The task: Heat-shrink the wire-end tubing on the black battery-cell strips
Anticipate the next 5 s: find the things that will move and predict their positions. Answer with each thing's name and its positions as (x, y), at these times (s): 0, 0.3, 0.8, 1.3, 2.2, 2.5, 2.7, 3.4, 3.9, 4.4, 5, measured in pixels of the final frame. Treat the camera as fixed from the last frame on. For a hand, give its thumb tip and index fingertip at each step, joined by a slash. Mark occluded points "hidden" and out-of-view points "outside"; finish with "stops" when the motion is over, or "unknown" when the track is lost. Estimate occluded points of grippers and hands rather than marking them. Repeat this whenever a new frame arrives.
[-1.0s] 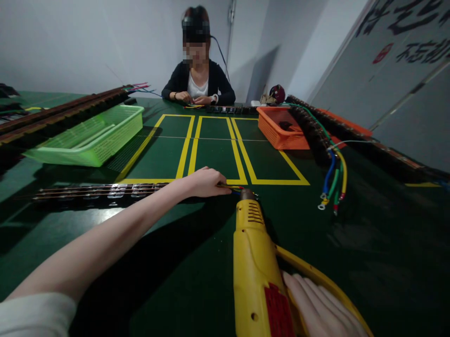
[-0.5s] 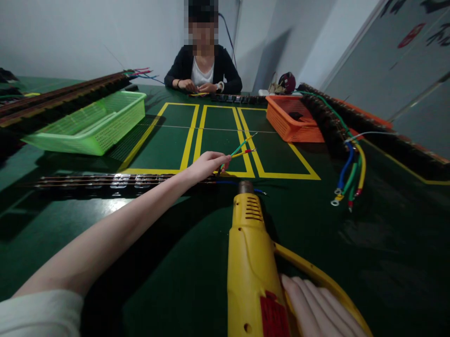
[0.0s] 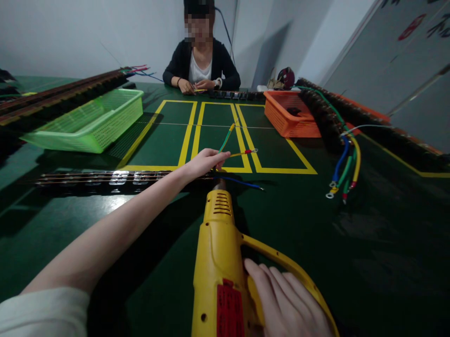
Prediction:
yellow heat gun: hidden (234, 269) (267, 266) (238, 267) (234, 273) (233, 273) (233, 273) (271, 270) (228, 269) (226, 271) (258, 274)
left hand: (234, 153)/(221, 168) (234, 159)/(226, 173) (235, 160)/(226, 175) (235, 157)/(225, 171) (232, 155)/(224, 172) (234, 161)/(223, 175) (235, 164)/(222, 176) (231, 160)/(224, 175) (232, 159)/(225, 173) (233, 179)/(228, 178) (234, 177)/(229, 179)

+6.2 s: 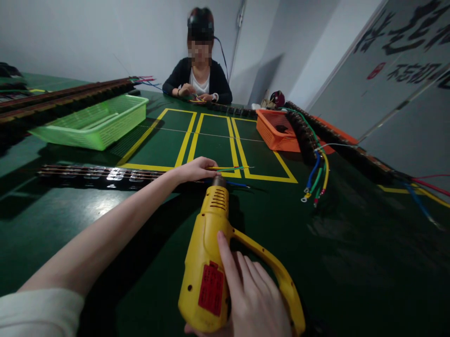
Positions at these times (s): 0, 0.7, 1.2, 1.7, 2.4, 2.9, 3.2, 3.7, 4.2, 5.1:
yellow heat gun: (211, 253) (249, 248) (224, 252) (212, 257) (248, 247) (225, 254) (205, 260) (230, 256) (244, 253) (214, 258)
right hand: (191, 311)/(228, 230) (230, 305)/(263, 229) (198, 320)/(240, 230) (191, 325)/(232, 234) (228, 304)/(263, 228) (197, 322)/(240, 230) (183, 325)/(222, 235) outside/(242, 232) (222, 313)/(257, 232) (189, 332)/(230, 232)

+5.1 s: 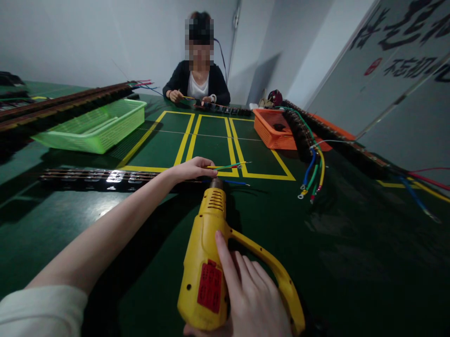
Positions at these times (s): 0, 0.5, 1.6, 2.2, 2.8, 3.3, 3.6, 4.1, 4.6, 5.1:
yellow heat gun: (210, 255) (243, 247) (222, 250) (222, 252) (221, 253) (209, 255) (216, 255) (237, 251) (223, 251) (210, 252)
left hand: (221, 175)/(214, 176) (221, 173)/(216, 176) (217, 174)/(216, 175) (211, 182)/(210, 180) stops
right hand: (186, 326)/(225, 229) (222, 301)/(259, 225) (199, 324)/(235, 229) (204, 315)/(234, 231) (200, 316)/(231, 231) (194, 314)/(220, 233) (199, 324)/(226, 233) (222, 310)/(249, 231) (206, 309)/(237, 230) (194, 308)/(223, 231)

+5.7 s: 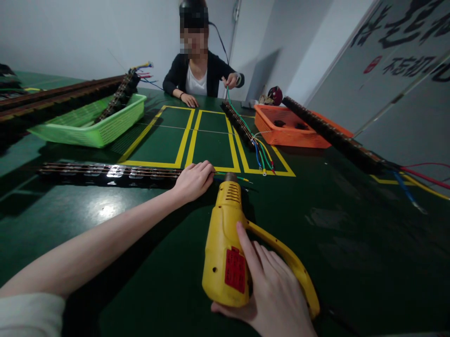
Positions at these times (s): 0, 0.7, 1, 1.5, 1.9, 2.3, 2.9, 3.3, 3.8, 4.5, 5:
yellow heat gun: (229, 243) (222, 243) (212, 245) (239, 241) (242, 239) (223, 242) (224, 243) (229, 248) (218, 251) (250, 240) (236, 247)
black battery-cell strip with colored wires: (124, 174) (124, 175) (125, 175) (124, 174) (123, 174) (128, 175) (129, 175) (130, 175) stops
right hand: (212, 302)/(242, 223) (203, 299)/(236, 224) (195, 302)/(226, 224) (221, 298)/(252, 222) (222, 294)/(255, 220) (204, 301)/(237, 224) (207, 300)/(238, 224) (212, 312)/(240, 229) (210, 300)/(229, 231) (235, 294)/(263, 223) (221, 304)/(250, 227)

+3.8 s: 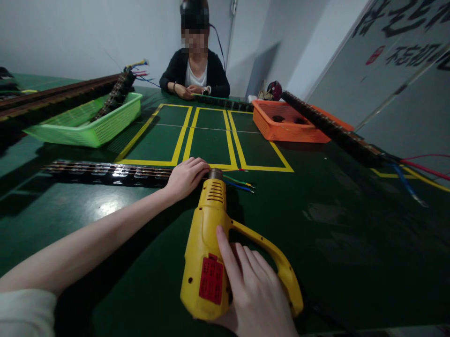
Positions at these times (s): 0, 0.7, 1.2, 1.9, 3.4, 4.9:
yellow heat gun: (210, 247) (244, 236) (230, 242) (215, 247) (216, 247) (212, 245)
right hand: (202, 294)/(220, 226) (228, 288)/(256, 219) (214, 299)/(243, 222) (203, 305)/(226, 227) (199, 308)/(228, 229) (200, 303)/(225, 229)

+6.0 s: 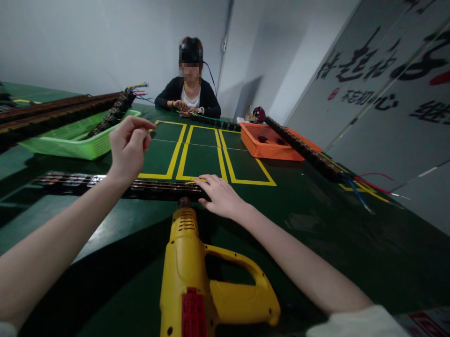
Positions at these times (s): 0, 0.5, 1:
black battery-cell strip with colored wires: (125, 186) (168, 164) (284, 122)
left hand: (146, 132)/(156, 129) (150, 138)/(159, 136) (174, 171)/(178, 171)
right hand: (198, 198)/(194, 183) (223, 173)/(223, 159) (309, 145)/(331, 134)

